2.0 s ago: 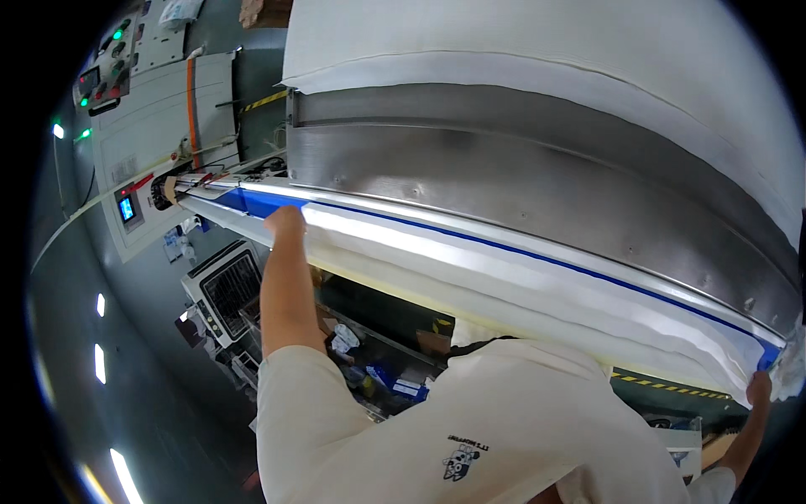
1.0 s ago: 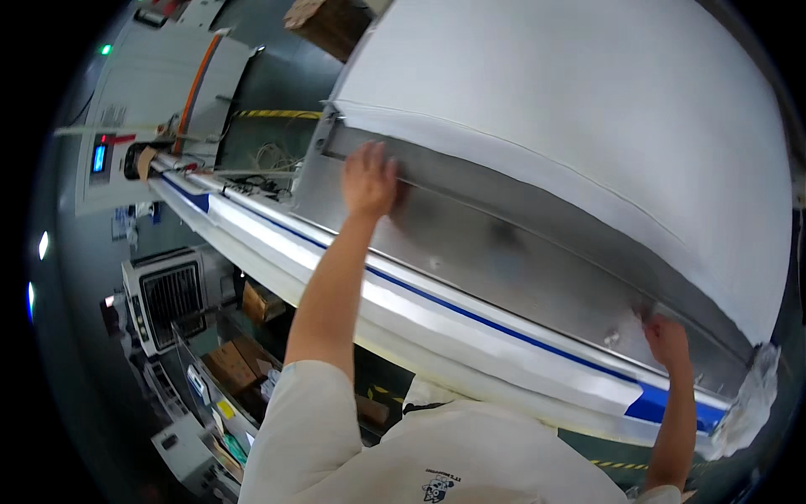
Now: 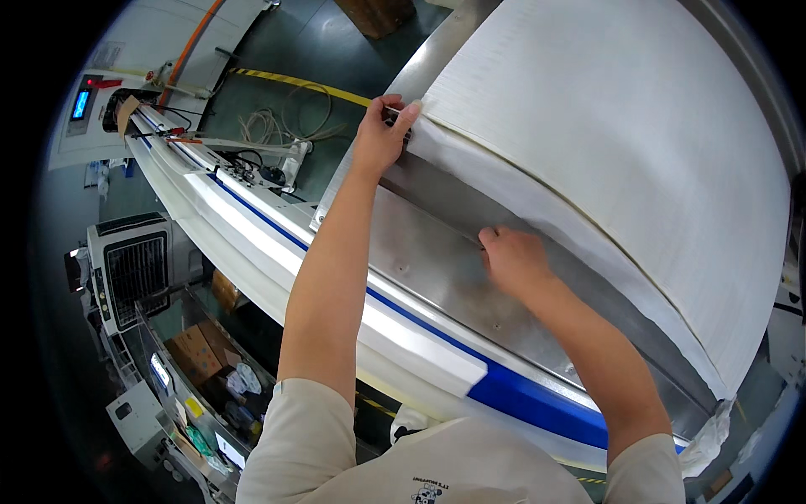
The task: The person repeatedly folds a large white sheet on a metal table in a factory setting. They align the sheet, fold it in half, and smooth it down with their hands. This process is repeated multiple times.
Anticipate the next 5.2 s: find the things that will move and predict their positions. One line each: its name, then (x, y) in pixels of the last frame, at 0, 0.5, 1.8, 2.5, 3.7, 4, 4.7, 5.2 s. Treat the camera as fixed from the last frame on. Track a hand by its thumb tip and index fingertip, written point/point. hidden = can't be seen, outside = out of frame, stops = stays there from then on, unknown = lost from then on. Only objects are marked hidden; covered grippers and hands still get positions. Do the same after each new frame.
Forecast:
long stack of white sheets: (592, 229) (592, 229) (545, 186) (592, 252) (608, 305) (601, 304) (578, 334) (575, 361)
left hand: (417, 108)/(396, 102) (412, 99)/(401, 93) (445, 147)/(459, 119) (415, 165)/(432, 141) (357, 117)/(358, 112) (350, 105)/(360, 98) (325, 263)/(332, 234) (638, 437)/(657, 412)
right hand: (492, 253)/(491, 244) (503, 155)/(511, 159) (490, 107)/(500, 108) (540, 196)/(547, 202) (716, 393)/(717, 386) (728, 419)/(733, 408) (697, 455)/(704, 447) (595, 444)/(603, 410)

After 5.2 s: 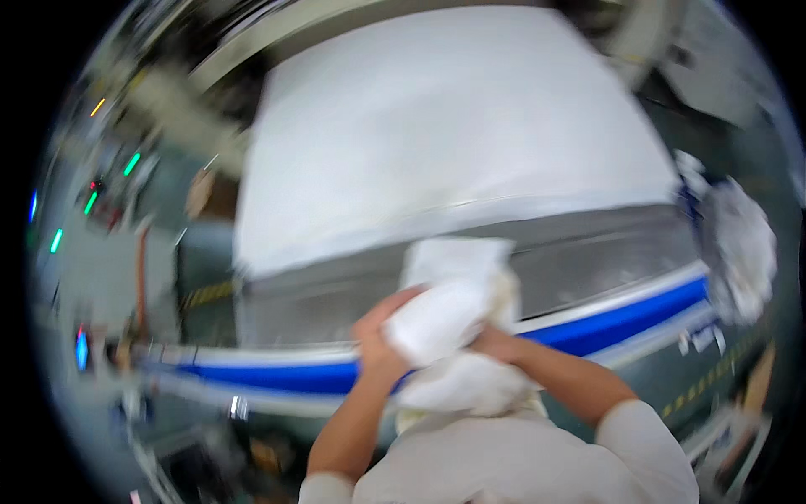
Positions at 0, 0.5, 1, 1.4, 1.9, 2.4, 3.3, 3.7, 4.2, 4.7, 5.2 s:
long stack of white sheets: (456, 321) (786, 210) (734, 223) stops
long stack of white sheets: hidden hidden hidden hidden (290, 248) (290, 248) (302, 245) (357, 243) (452, 234) (492, 243) (461, 244)
left hand: (432, 319)/(421, 288) (381, 333)/(384, 322) (366, 327)/(367, 322) (309, 297)/(299, 286) (309, 289)/(297, 278) (280, 274)/(266, 262) (267, 268)/(259, 256) (262, 284)/(261, 267) (251, 275)/(253, 271) (230, 286)/(233, 285) (215, 285)/(222, 277)
right hand: (451, 360)/(439, 330) (799, 309)/(797, 312) (484, 285)/(487, 281) (340, 271)/(346, 269) (268, 240)/(275, 236) (271, 237)/(278, 233) (271, 236)/(276, 233) (330, 242)/(345, 242) (592, 184)/(605, 200) (664, 199)/(662, 196) (710, 197)/(704, 186)

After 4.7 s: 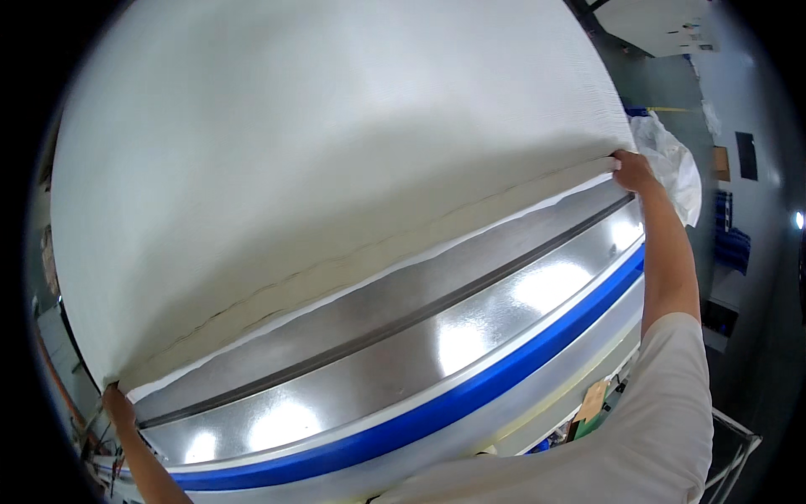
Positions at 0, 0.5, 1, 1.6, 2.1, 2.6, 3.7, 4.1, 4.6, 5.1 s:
long stack of white sheets: (378, 258) (333, 294) (409, 418) (392, 417) (383, 404) (383, 404) (383, 404) (383, 404) (383, 404) hidden
long stack of white sheets: hidden hidden hidden hidden hidden hidden (138, 356) (147, 345) (160, 340) (251, 310)
left hand: (112, 391)/(112, 384) (102, 418)/(100, 401) (203, 491)/(204, 485) (183, 474)/(176, 467) (184, 451)/(174, 443) (166, 385)/(151, 381) (119, 373)/(99, 366) (128, 374)/(112, 368) (130, 378)/(117, 369) (128, 382)/(120, 363)
right hand: (615, 165)/(611, 159) (674, 176)/(668, 160) (656, 283)/(651, 277) (633, 307)/(629, 295) (589, 321)/(591, 308) (260, 353)/(268, 342) (106, 337)/(107, 330) (104, 333)/(107, 326) (108, 342)/(110, 334) (393, 214)/(428, 223)

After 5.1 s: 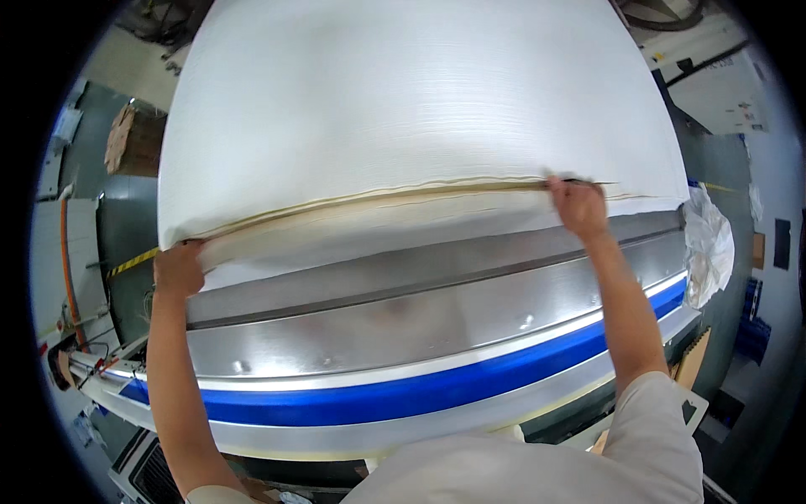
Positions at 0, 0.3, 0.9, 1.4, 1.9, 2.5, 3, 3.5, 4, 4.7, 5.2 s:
long stack of white sheets: (422, 217) (438, 217) (446, 239) (419, 212) (423, 192) (430, 212) (460, 220) (459, 245) (454, 249) (457, 381) (472, 373)
left hand: (193, 270)/(192, 248) (177, 258)/(178, 256) (168, 283)/(170, 271) (193, 274)/(182, 256) (204, 268)/(199, 255) (197, 279)/(202, 253) (173, 270)/(173, 270) (155, 285)/(156, 286) (139, 326)/(145, 307) (224, 417)/(221, 414) (221, 374)/(212, 362)
right hand: (547, 182)/(561, 198) (630, 180)/(635, 196) (669, 209)/(663, 195) (672, 214)/(672, 196) (597, 214)/(593, 188) (269, 245)/(292, 243) (641, 184)/(642, 200) (668, 207)/(665, 202) (712, 238)/(706, 225) (683, 313)/(683, 314) (653, 336)/(647, 322)

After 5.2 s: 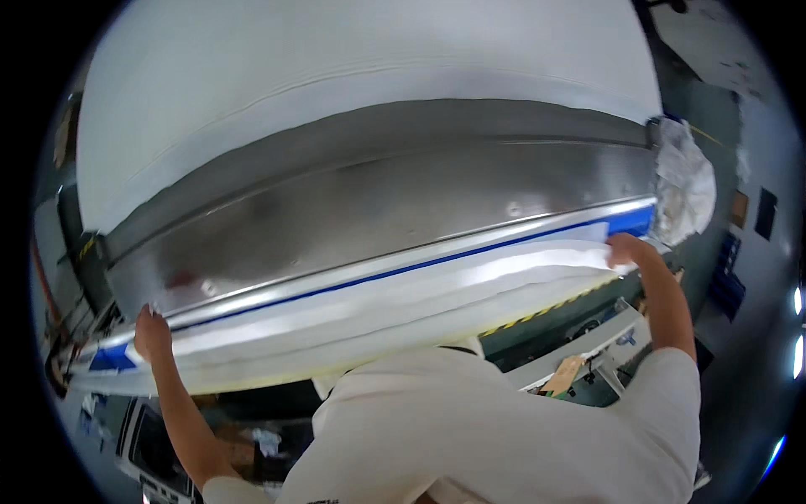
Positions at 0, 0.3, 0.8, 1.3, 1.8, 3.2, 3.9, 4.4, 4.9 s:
long stack of white sheets: (390, 292) (363, 295) (363, 295) (363, 295) (363, 295) hidden hidden hidden hidden
long stack of white sheets: hidden hidden hidden hidden (150, 170) (346, 107) (383, 112) (350, 189) (387, 299)
left hand: (150, 329)/(143, 320) (162, 310)/(154, 303) (146, 244)/(131, 237) (152, 233)/(138, 225) (148, 236)/(133, 228) (101, 240)/(102, 233) (90, 257)/(94, 247) (94, 331)/(97, 316) (165, 376)/(164, 374)
right hand: (608, 259)/(602, 243) (586, 243)/(583, 237) (423, 188)/(426, 181) (100, 192)/(105, 182) (100, 182)/(106, 173) (562, 70)/(569, 89) (640, 121)/(636, 114) (681, 180)/(676, 165) (641, 238)/(641, 238)

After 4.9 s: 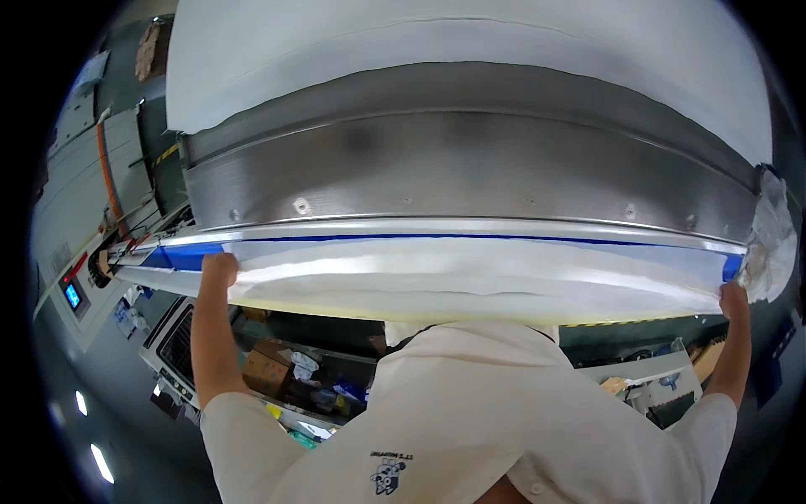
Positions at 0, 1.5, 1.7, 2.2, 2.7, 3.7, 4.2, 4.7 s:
long stack of white sheets: (485, 262) (331, 254) (331, 254) (331, 254) (331, 254) hidden hidden hidden
long stack of white sheets: hidden hidden hidden hidden (258, 77) (273, 75) (277, 74) (265, 76)
left hand: (228, 273)/(228, 272) (241, 147)/(226, 140) (248, 141)/(232, 134) (251, 138)/(237, 129) (221, 125)/(197, 117) (209, 129)/(190, 113) (208, 124)/(192, 108) (208, 126)/(195, 116)
right hand: (725, 293)/(725, 294) (610, 190)/(616, 188) (409, 108)/(419, 101) (206, 80)/(213, 72) (208, 74)/(216, 68) (244, 81)/(251, 76) (249, 87)/(253, 81) (215, 90)/(222, 81)

